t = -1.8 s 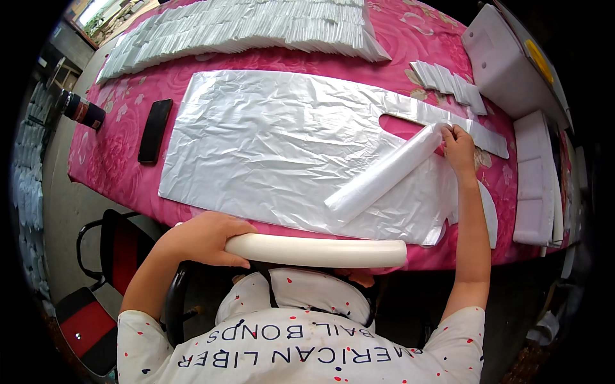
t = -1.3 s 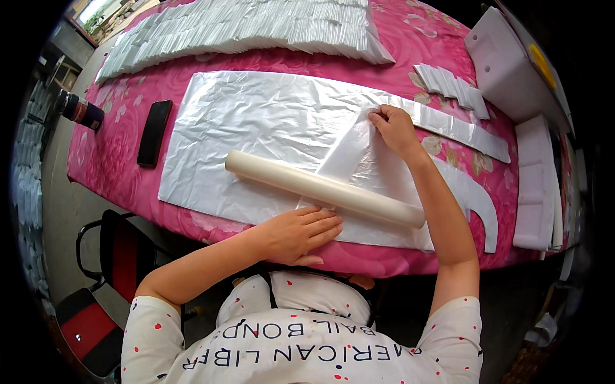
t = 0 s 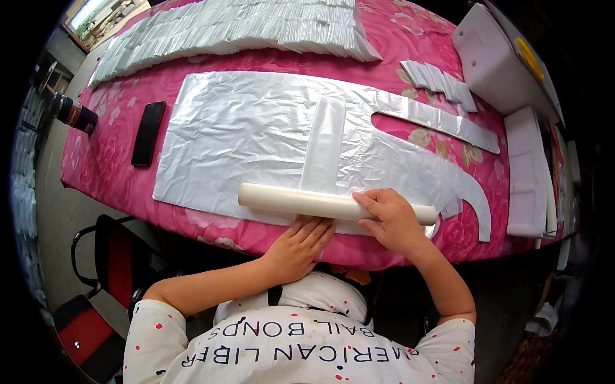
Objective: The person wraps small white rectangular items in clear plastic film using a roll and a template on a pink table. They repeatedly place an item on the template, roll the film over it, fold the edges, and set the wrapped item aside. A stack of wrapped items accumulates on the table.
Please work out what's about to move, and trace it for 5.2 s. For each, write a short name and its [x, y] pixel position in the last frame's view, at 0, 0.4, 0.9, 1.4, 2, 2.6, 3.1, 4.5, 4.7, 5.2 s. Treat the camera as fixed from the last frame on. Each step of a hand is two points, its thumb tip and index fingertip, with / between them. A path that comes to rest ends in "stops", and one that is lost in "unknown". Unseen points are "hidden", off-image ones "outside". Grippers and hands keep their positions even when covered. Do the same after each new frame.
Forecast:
cream plastic tube: [338, 206] [329, 152] [338, 117] stops
folded white plastic bag: [322, 158] [320, 175] [320, 172] [322, 187] [326, 188] [328, 195] [327, 184] [322, 169] [323, 169] [326, 183]
left hand: [316, 260]/[330, 226] [317, 255]/[332, 229] [308, 261]/[328, 235] [303, 257]/[319, 242] [309, 213]/[321, 193] [309, 219]/[324, 201] [308, 206]/[318, 196] [326, 202]/[322, 163] [317, 196]/[321, 161] [306, 222]/[323, 204]
right hand: [364, 219]/[359, 190] [349, 166]/[343, 140] [355, 130]/[349, 106] [343, 227]/[319, 210] [339, 206]/[334, 197] [341, 206]/[333, 196] [339, 199]/[335, 193] [335, 192]/[322, 166] [338, 188]/[328, 162] [342, 207]/[330, 198]

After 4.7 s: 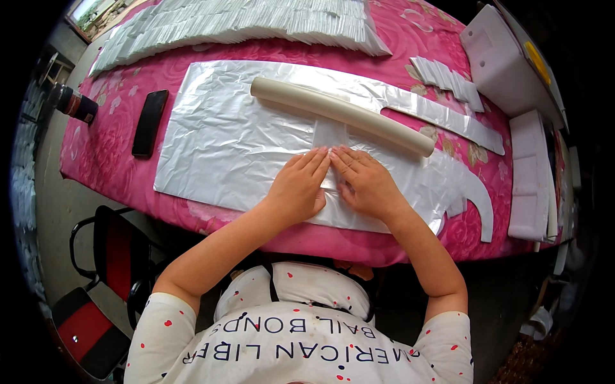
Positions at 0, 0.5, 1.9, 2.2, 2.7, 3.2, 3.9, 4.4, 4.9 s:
folded white plastic bag: [330, 163] [332, 178] [328, 187] [329, 188] [327, 190] [329, 199] [332, 188] [331, 181] [340, 182]
left hand: [323, 191]/[328, 155] [310, 217]/[328, 199] [309, 230]/[319, 222] [312, 230]/[321, 223] [311, 234]/[320, 228] [315, 244]/[324, 232] [309, 214]/[322, 185] [314, 185]/[305, 150] [345, 209]/[337, 162]
right hand: [344, 183]/[334, 156] [348, 203]/[336, 192] [340, 234]/[337, 227] [340, 235]/[335, 227] [337, 237]/[332, 228] [340, 227]/[334, 218] [343, 212]/[342, 207] [340, 189]/[344, 200] [341, 189]/[346, 202]

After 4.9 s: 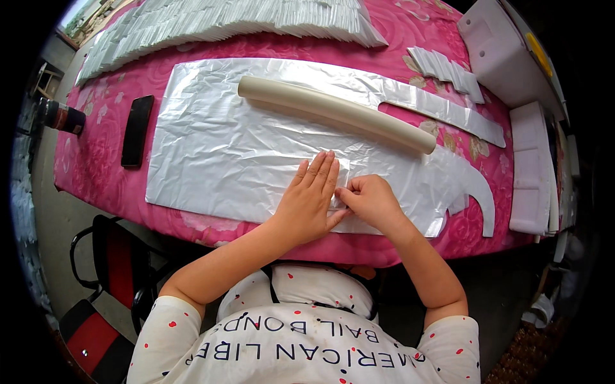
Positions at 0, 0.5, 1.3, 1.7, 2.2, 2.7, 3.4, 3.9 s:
folded white plastic bag: [338, 182] [339, 193] [255, 243] [331, 202] [466, 96] hidden hidden hidden
small bunch of folded white bags: [446, 73] [446, 73] [446, 73] [446, 73] [431, 82] [417, 65] [390, 165] [375, 166]
left hand: [344, 210]/[335, 162] [349, 220]/[333, 162] [247, 260]/[254, 254] [299, 231]/[306, 209] [394, 74]/[380, 70] [427, 56]/[416, 63] [389, 198]/[369, 113] [371, 191]/[365, 140]
right hand: [339, 191]/[345, 203] [350, 214]/[361, 210] [232, 267]/[223, 235] [349, 195]/[350, 188] [469, 91]/[475, 95] [425, 66]/[431, 74] [371, 189]/[394, 129] [357, 186]/[371, 145]

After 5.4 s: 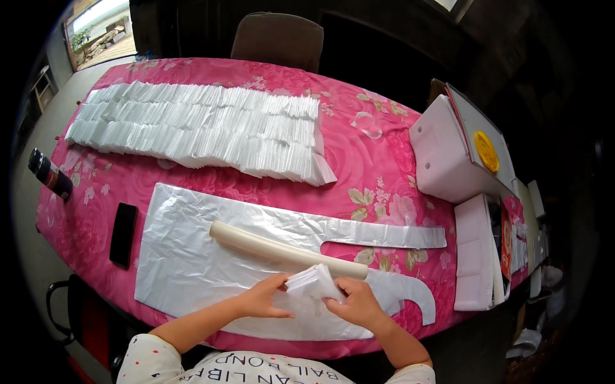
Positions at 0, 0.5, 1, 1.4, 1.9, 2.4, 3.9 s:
small bunch of folded white bags: [313, 288] [348, 116] [323, 113] [324, 113] [326, 115] [326, 115] [335, 116]
left hand: [294, 314]/[300, 280] [284, 317]/[296, 289] [287, 319]/[300, 294] [287, 317]/[299, 293] [289, 316]/[301, 294] [289, 314]/[301, 293] [289, 317]/[301, 301]
right hand: [327, 298]/[333, 287] [355, 123]/[365, 123] [332, 130]/[336, 118] [331, 135]/[337, 123] [335, 161]/[340, 154] [320, 175]/[325, 167] [339, 136]/[349, 121]

